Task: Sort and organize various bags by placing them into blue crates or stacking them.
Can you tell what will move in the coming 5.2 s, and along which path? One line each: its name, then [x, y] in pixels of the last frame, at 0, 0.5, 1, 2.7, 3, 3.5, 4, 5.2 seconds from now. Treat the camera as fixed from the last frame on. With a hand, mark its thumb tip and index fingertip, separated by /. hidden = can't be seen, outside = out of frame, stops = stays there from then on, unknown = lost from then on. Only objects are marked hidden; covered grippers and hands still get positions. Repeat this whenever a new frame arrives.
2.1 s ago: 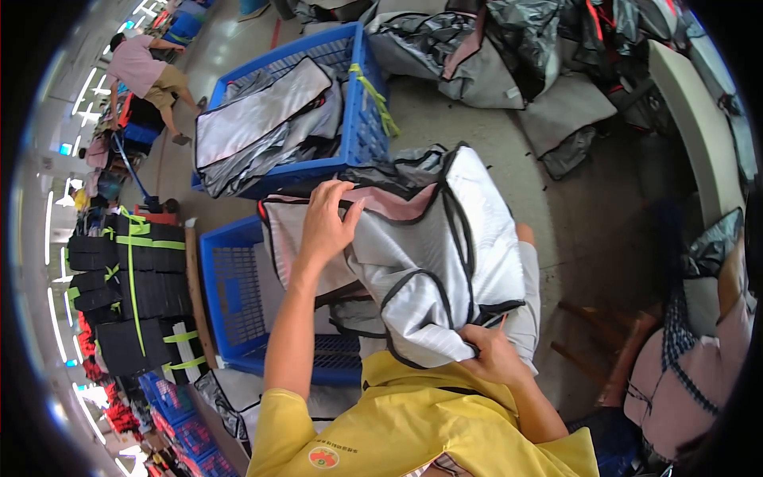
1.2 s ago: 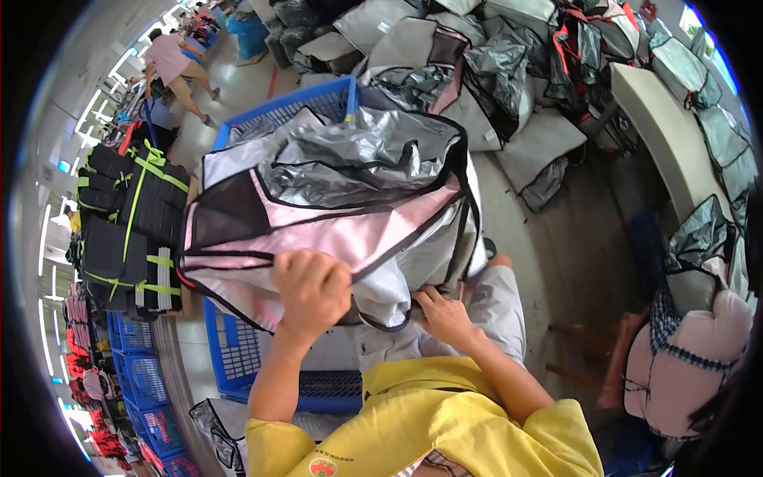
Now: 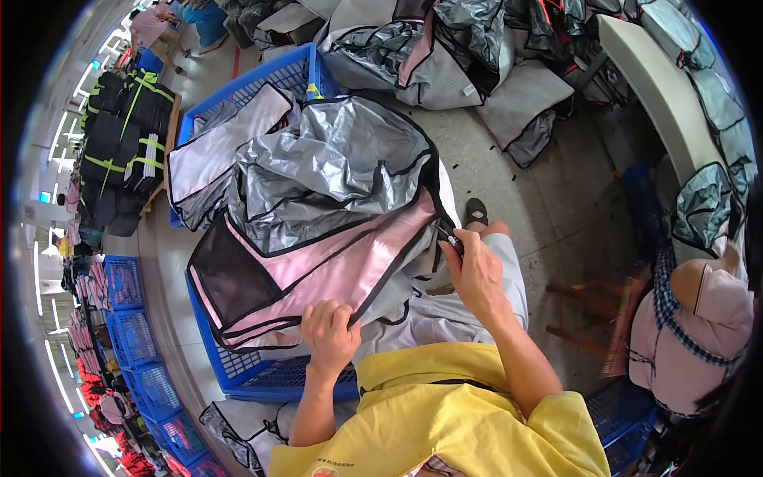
pink and silver bag with black trim: [324, 221] [317, 215] [318, 220] [327, 234] [325, 237] [325, 237] [320, 238] [320, 242]
small black thread snips: [452, 241] [442, 231] [441, 239] [448, 221] [442, 220] [437, 235] [433, 250] [442, 212]
left hand: [355, 312]/[349, 314] [350, 306]/[342, 306] [349, 311]/[343, 312] [345, 328]/[342, 329] [344, 331]/[341, 330] [342, 332]/[338, 331] [339, 333]/[335, 333] [339, 340]/[336, 342]
right hand: [446, 246]/[460, 233] [440, 239]/[452, 230] [436, 245]/[448, 235] [436, 218]/[436, 210] [432, 219]/[432, 212] [450, 237]/[446, 234] [439, 238]/[433, 249] [424, 212]/[432, 212]

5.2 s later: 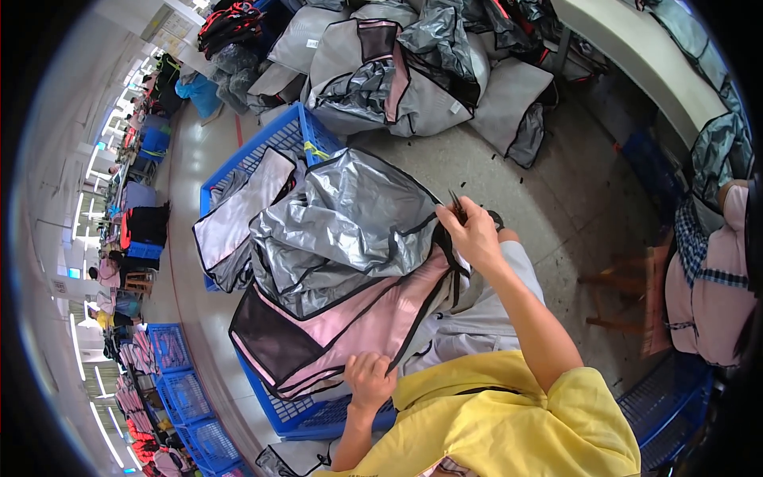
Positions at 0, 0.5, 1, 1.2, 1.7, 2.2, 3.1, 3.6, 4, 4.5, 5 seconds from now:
pink and silver bag with black trim: [348, 270] [354, 257] [359, 255] [365, 254] [357, 254] [340, 255] [336, 265] [328, 268] [330, 264] [334, 267] [340, 255]
small black thread snips: [458, 209] [473, 231] [472, 220] [478, 227] [499, 224] [478, 259] [479, 232] [461, 234] [446, 236] [426, 239] [451, 208]
left hand: [390, 361]/[386, 363] [385, 361]/[382, 362] [381, 368]/[376, 368] [378, 365]/[373, 367] [380, 358]/[373, 355] [377, 324]/[367, 324] [375, 300]/[374, 312] [400, 328]/[394, 327] [402, 328]/[399, 325] [401, 333]/[398, 326] [391, 339]/[387, 329]
right hand: [440, 214]/[449, 212] [455, 228]/[453, 236] [458, 225]/[461, 235] [466, 228]/[468, 239] [484, 225]/[488, 243] [462, 263]/[474, 262] [465, 237]/[478, 242] [421, 261]/[430, 268] [421, 260]/[435, 263] [425, 248]/[420, 228] [439, 215]/[440, 211]

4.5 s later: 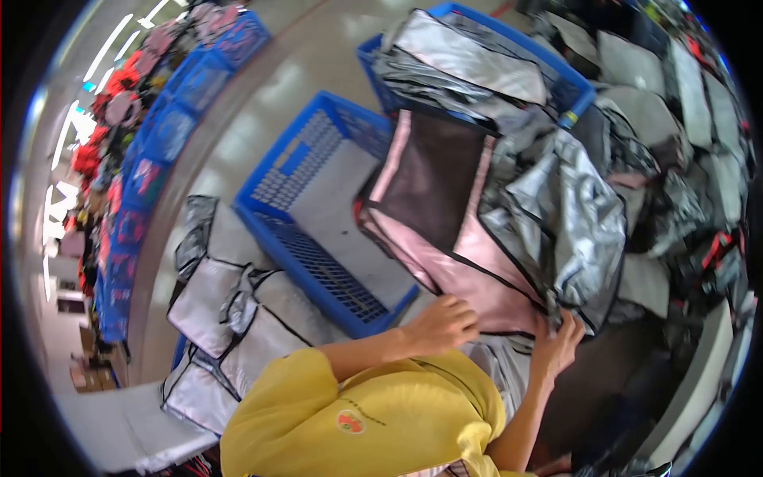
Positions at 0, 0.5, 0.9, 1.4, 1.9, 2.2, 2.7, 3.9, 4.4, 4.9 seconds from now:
pink and silver bag with black trim: [495, 229] [509, 231] [508, 233] [537, 241] [531, 244] [528, 241] [537, 239] [497, 234] [499, 235] [509, 248]
small black thread snips: [554, 320] [582, 329] [572, 342] [540, 349] [550, 352] [556, 354] [567, 356] [560, 297] [566, 307] [559, 310]
left hand: [467, 340]/[471, 332] [455, 331]/[462, 322] [487, 263]/[483, 258] [481, 208]/[493, 206] [452, 210]/[454, 212] [476, 233]/[477, 241] [457, 215]/[462, 220] [452, 257]/[435, 266] [472, 209]/[469, 210] [435, 233]/[426, 237]
right hand: [545, 320]/[563, 312] [574, 320]/[576, 319] [564, 330]/[566, 329] [533, 337]/[540, 336] [507, 353]/[515, 344] [538, 353]/[546, 345] [556, 345]/[561, 342] [546, 286]/[554, 293] [551, 297]/[557, 305] [546, 301]/[552, 311]

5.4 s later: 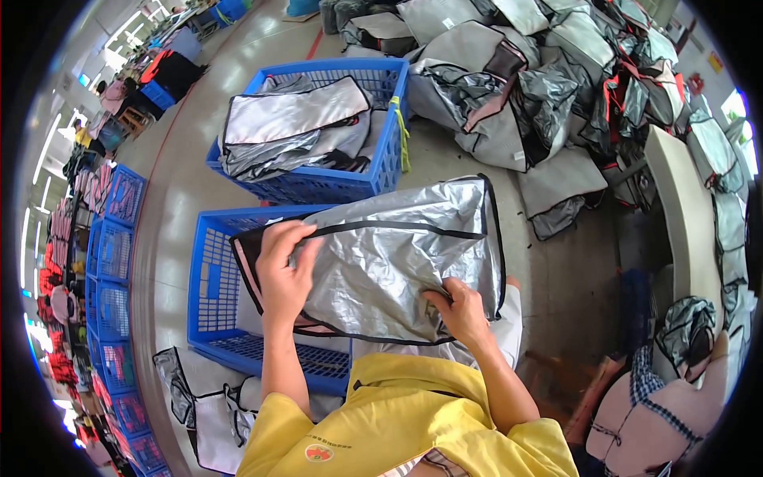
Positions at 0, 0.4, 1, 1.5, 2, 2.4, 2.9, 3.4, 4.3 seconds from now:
pink and silver bag with black trim: [381, 265] [397, 260] [377, 263] [366, 261] [366, 263] [373, 263] [372, 267] [374, 258] [384, 256]
small black thread snips: hidden hidden hidden [468, 285] [420, 267] [420, 262] [420, 255] [416, 268] [402, 274]
left hand: [317, 243]/[310, 230] [350, 247]/[347, 232] [380, 274]/[384, 262] [397, 287]/[400, 274] [402, 302]/[403, 294] [323, 242]/[316, 237] [333, 228]/[324, 229] [368, 257]/[359, 263] [375, 258]/[373, 270]
right hand: [428, 294]/[446, 295] [425, 301]/[436, 296] [438, 301]/[453, 302] [451, 283]/[460, 283] [406, 262]/[408, 255] [403, 268]/[411, 277] [403, 252]/[411, 257] [409, 256]/[410, 258] [395, 278]/[402, 267]

